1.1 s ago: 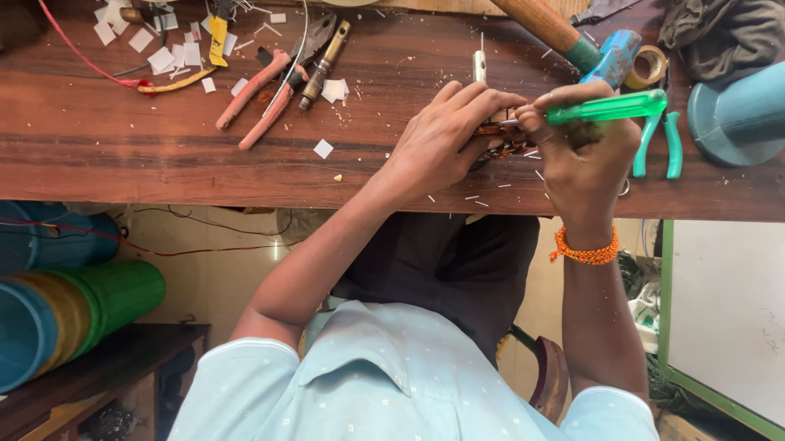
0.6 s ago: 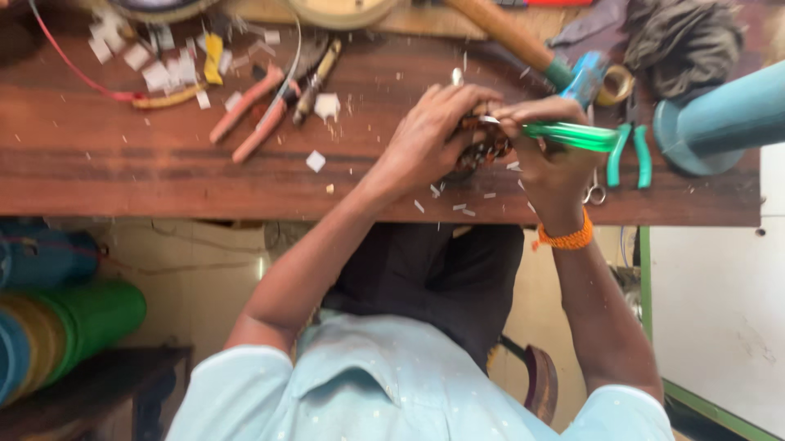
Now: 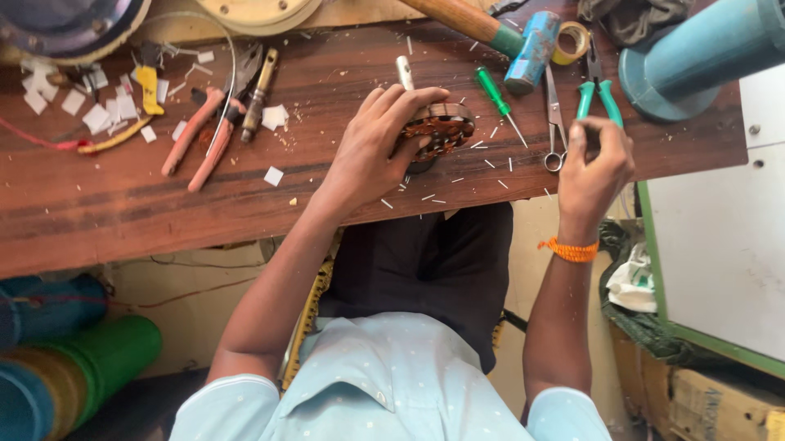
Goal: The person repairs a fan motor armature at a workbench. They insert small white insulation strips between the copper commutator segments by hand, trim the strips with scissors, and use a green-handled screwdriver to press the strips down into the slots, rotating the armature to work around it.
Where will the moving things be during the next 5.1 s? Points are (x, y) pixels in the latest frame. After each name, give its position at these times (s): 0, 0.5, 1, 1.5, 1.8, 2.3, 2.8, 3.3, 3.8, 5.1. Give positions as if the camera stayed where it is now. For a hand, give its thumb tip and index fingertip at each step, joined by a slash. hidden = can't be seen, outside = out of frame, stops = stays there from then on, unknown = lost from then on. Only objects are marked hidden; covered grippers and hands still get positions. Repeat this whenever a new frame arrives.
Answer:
round copper-wound motor armature: (432, 130) (417, 117) stops
metal scissors: (554, 120) (560, 128) (587, 185) (502, 250) (424, 263) (420, 258) (440, 256) (435, 251) (417, 266) (567, 114)
small white insulation paper square: (273, 176) (273, 176) (284, 188) (363, 209) (412, 216) (405, 220) (402, 210) (414, 236) (407, 229) (403, 257)
left hand: (420, 142)/(439, 92) (402, 110)/(391, 47) (299, 231)/(281, 190) (357, 211)/(360, 196) (410, 211)/(409, 202) (402, 212)/(405, 208) (398, 205)/(400, 201) (409, 230)/(416, 222) (403, 221)/(406, 222) (389, 258)/(392, 252)
right hand: (574, 125)/(583, 122) (568, 181)/(577, 171) (574, 205)/(619, 171) (456, 268)/(459, 257) (417, 327)/(406, 288) (423, 313)/(409, 288) (436, 314)/(432, 298) (422, 319)/(410, 285) (409, 340)/(398, 302) (520, 170)/(522, 165)

